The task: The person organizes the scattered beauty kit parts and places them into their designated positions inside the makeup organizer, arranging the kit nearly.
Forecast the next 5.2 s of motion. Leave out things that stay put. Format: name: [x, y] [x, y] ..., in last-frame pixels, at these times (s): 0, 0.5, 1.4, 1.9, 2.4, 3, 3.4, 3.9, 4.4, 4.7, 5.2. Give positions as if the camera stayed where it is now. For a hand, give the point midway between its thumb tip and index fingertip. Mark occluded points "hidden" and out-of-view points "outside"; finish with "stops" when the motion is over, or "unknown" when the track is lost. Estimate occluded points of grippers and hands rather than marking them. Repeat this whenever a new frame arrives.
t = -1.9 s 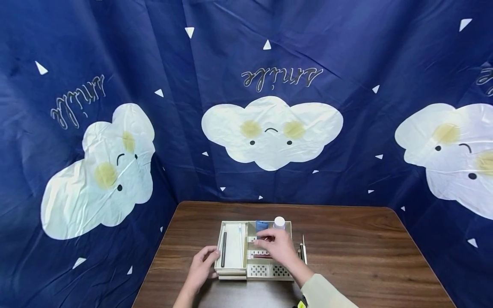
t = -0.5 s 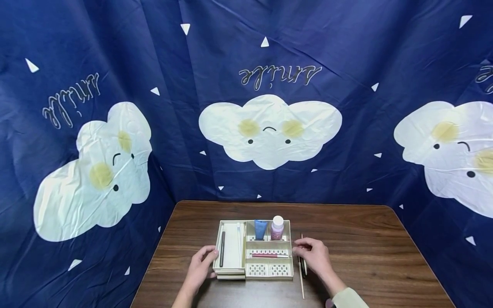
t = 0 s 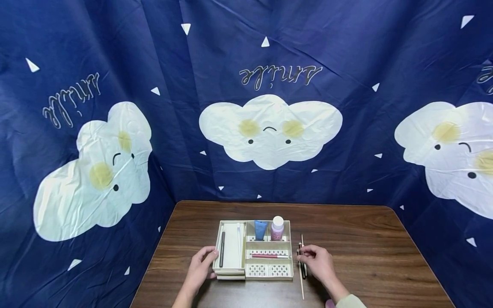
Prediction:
white-handled makeup brush: [303, 249] [304, 249] [302, 249] [305, 249] [307, 249] [310, 247] [310, 244] [306, 239] [301, 234] [297, 232] [286, 231]
right hand: [293, 255] [298, 261] [300, 262] [302, 263] [305, 263] [307, 263] [306, 260] [301, 252] [296, 248] [291, 245] [280, 243]

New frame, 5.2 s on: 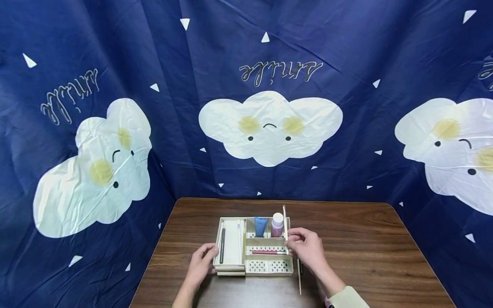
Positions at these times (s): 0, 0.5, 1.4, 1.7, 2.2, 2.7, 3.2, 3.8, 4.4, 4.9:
white-handled makeup brush: [286, 228] [270, 232] [247, 238] [242, 240] [234, 240] [229, 241] stops
right hand: [280, 239] [265, 243] [242, 248] [237, 249] [228, 247] [223, 247] [221, 249] [221, 250] [224, 247] [233, 244]

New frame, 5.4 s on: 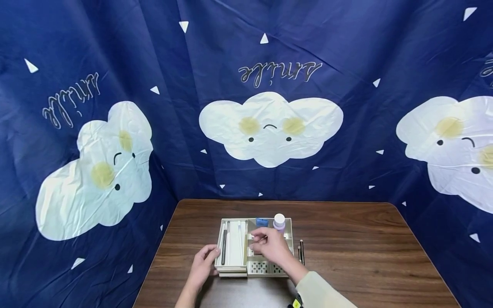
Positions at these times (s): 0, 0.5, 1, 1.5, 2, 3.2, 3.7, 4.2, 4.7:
right hand: [244, 243] [258, 246] [272, 249] [283, 253] [290, 256] [298, 263] [300, 263] [302, 262] [302, 260]

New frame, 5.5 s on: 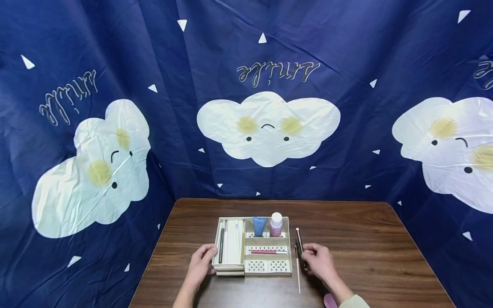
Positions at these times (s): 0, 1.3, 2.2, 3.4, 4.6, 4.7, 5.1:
black cosmetic pencil: [301, 247] [286, 241] [267, 238] [241, 241] [230, 241] stops
right hand: [297, 253] [280, 247] [261, 244] [235, 246] [224, 246] stops

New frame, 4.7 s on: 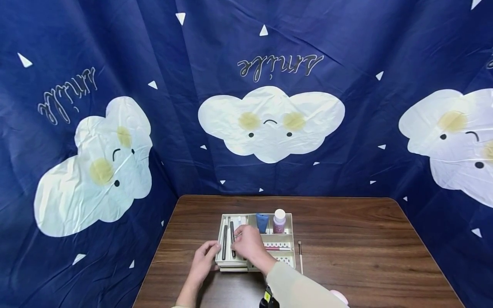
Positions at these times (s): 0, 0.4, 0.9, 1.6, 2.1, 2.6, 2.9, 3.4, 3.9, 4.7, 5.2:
right hand: [227, 243] [227, 244] [226, 243] [228, 239] [235, 236] [246, 237] [254, 237] [265, 241] [276, 245] [291, 250] [294, 253]

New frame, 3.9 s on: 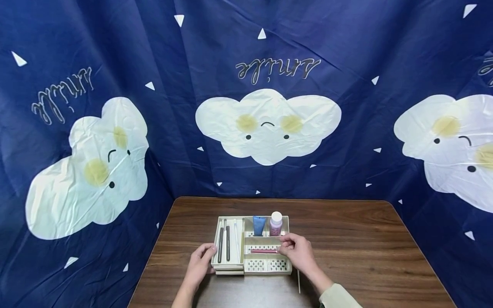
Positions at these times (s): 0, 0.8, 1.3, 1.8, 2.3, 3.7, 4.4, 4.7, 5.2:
slim pale pink makeup brush: [298, 276] [298, 276] [298, 276] [303, 266] [306, 268] [301, 264] [291, 267] [290, 269] [275, 271]
right hand: [273, 247] [288, 253] [291, 255] [291, 259] [294, 259] [291, 250] [284, 248] [280, 246] [270, 244]

